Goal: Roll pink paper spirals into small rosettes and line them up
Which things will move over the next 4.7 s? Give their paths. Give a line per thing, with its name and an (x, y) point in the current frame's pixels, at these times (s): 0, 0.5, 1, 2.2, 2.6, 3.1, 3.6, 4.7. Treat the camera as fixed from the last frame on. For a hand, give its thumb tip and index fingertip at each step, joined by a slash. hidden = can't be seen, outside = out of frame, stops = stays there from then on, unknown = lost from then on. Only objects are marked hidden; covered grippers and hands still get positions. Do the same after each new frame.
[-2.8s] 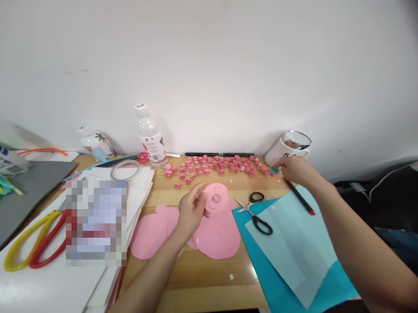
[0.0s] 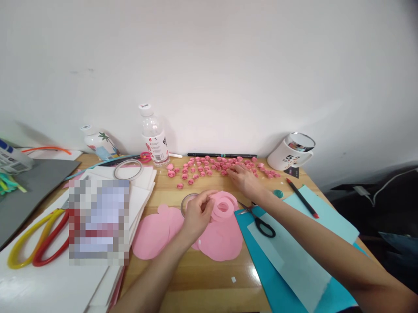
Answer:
right hand: (233, 176)/(229, 178) (250, 166)/(250, 168) (247, 171)/(245, 170) (245, 171)/(240, 170) (266, 158)/(262, 158) (261, 165)/(261, 167) (259, 165)/(258, 165) (241, 160)/(240, 161)

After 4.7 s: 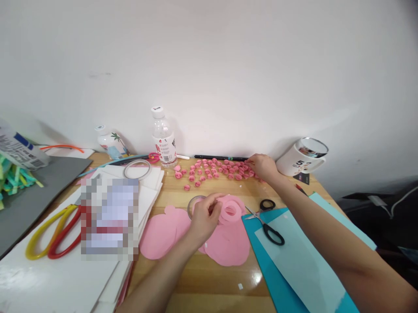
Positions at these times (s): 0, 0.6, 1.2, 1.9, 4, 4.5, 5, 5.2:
pink paper spiral: (230, 210) (223, 211) (221, 211) (222, 211) (235, 194) stops
left hand: (221, 203)/(227, 200) (212, 202)/(220, 199) stops
right hand: (249, 163)/(247, 164) (205, 158)/(203, 160) (182, 164)/(181, 165) (184, 165)/(186, 168) (246, 190)/(240, 185) stops

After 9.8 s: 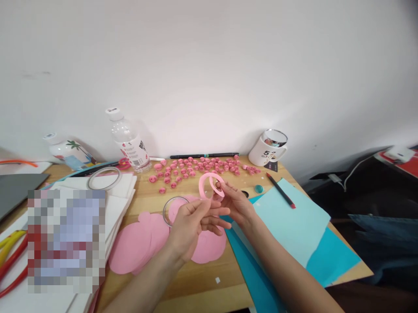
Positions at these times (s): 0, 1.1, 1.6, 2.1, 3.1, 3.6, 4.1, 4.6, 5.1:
pink paper spiral: (212, 187) (210, 190) (213, 190) (226, 192) (225, 200) (229, 198) (242, 193) stops
left hand: (213, 198)/(221, 206) (217, 209)/(216, 217) (211, 206)/(215, 214) (206, 202)/(202, 206) (210, 206)/(205, 198) (207, 201)/(204, 203) (231, 233)/(239, 243) (154, 210)/(155, 207) (139, 216)/(147, 210)
right hand: (221, 184)/(220, 185) (220, 186)/(219, 188) (222, 186)/(221, 186) (232, 185)/(235, 184) (225, 185)/(226, 185) (230, 183)/(234, 186) (237, 182)/(239, 185) (234, 184)/(236, 184) (234, 184)/(235, 185)

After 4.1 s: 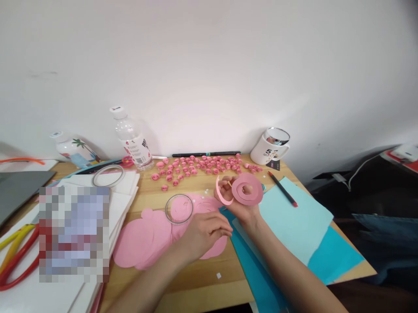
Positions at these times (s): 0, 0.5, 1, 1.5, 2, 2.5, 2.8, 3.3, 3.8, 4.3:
pink paper spiral: (243, 190) (243, 191) (241, 191) (240, 193) (218, 220) (216, 220) (217, 219) (216, 219) (218, 214) (221, 223)
left hand: (232, 229)/(240, 238) (156, 206)/(158, 204) (142, 212)/(150, 206) (157, 196)/(160, 189) (205, 201)/(199, 203) (209, 203)/(200, 212) (201, 196)/(203, 208) (208, 203)/(199, 212) (209, 213)/(206, 202) (203, 227)/(200, 218)
right hand: (238, 180)/(240, 182) (235, 181)/(237, 182) (235, 181)/(236, 182) (236, 186)/(233, 182) (208, 203)/(208, 203) (207, 202)/(207, 206) (208, 200)/(209, 206) (208, 199)/(210, 205) (212, 194)/(214, 202) (210, 202)/(210, 209)

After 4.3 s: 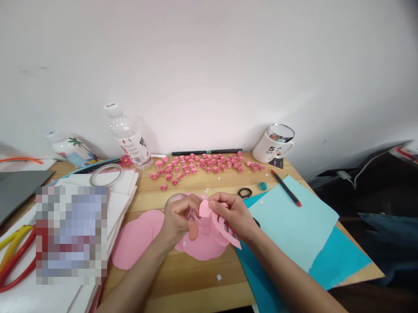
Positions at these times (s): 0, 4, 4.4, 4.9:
pink paper spiral: (221, 225) (220, 211) (217, 213) (214, 218)
left hand: (202, 231)/(199, 220) (190, 218)/(200, 212) (198, 200)/(198, 206) (203, 203)/(199, 212)
right hand: (209, 203)/(209, 210) (213, 193)/(215, 195) (213, 194)/(215, 195) (210, 197)/(213, 199)

